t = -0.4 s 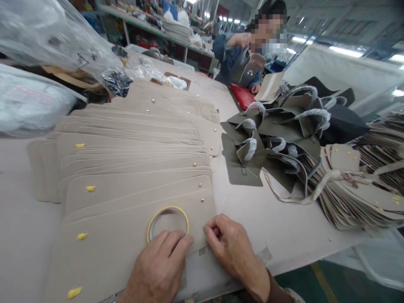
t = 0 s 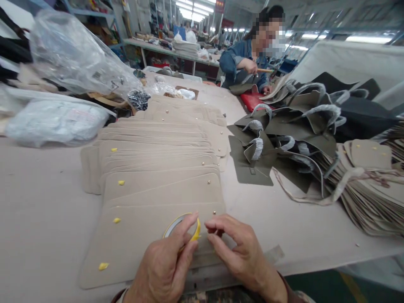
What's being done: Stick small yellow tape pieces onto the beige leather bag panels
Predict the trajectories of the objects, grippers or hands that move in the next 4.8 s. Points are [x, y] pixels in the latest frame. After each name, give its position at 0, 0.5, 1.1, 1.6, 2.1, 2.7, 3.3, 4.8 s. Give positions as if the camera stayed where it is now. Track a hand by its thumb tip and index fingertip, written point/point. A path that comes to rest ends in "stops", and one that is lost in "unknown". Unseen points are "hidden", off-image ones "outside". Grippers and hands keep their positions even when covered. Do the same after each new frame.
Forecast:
yellow tape roll: [182, 234] [181, 237] [185, 221] [185, 221] [184, 222] [183, 220] [183, 229] [183, 208]
small yellow tape piece: hidden [202, 244] [217, 214] [212, 211] [214, 211] [212, 211] hidden [218, 232]
left hand: [190, 245]/[196, 217] [193, 251]/[203, 245] [202, 238]/[206, 239] [198, 235]/[204, 236] [193, 234]/[204, 236] [194, 233]/[204, 233] [198, 242]/[198, 218] [199, 220]/[201, 224]
right hand: [214, 237]/[207, 230] [212, 246]/[205, 254] [217, 211]/[218, 219] [215, 211]/[212, 218] [218, 210]/[220, 208] [216, 212]/[213, 217] [209, 236]/[201, 232] [219, 214]/[216, 219]

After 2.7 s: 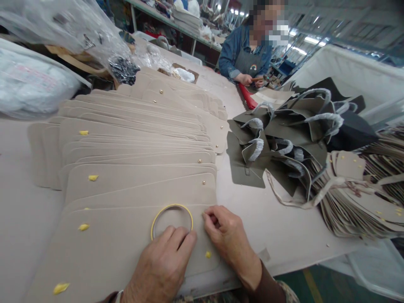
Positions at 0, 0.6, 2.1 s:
yellow tape roll: [172, 226] [173, 243] [172, 210]
small yellow tape piece: [204, 215] hidden [209, 238]
left hand: [184, 242]/[195, 241] [190, 258]/[192, 230] [190, 226]/[192, 230]
right hand: [209, 216]/[205, 220] [203, 250]/[194, 247] [212, 218]/[208, 224]

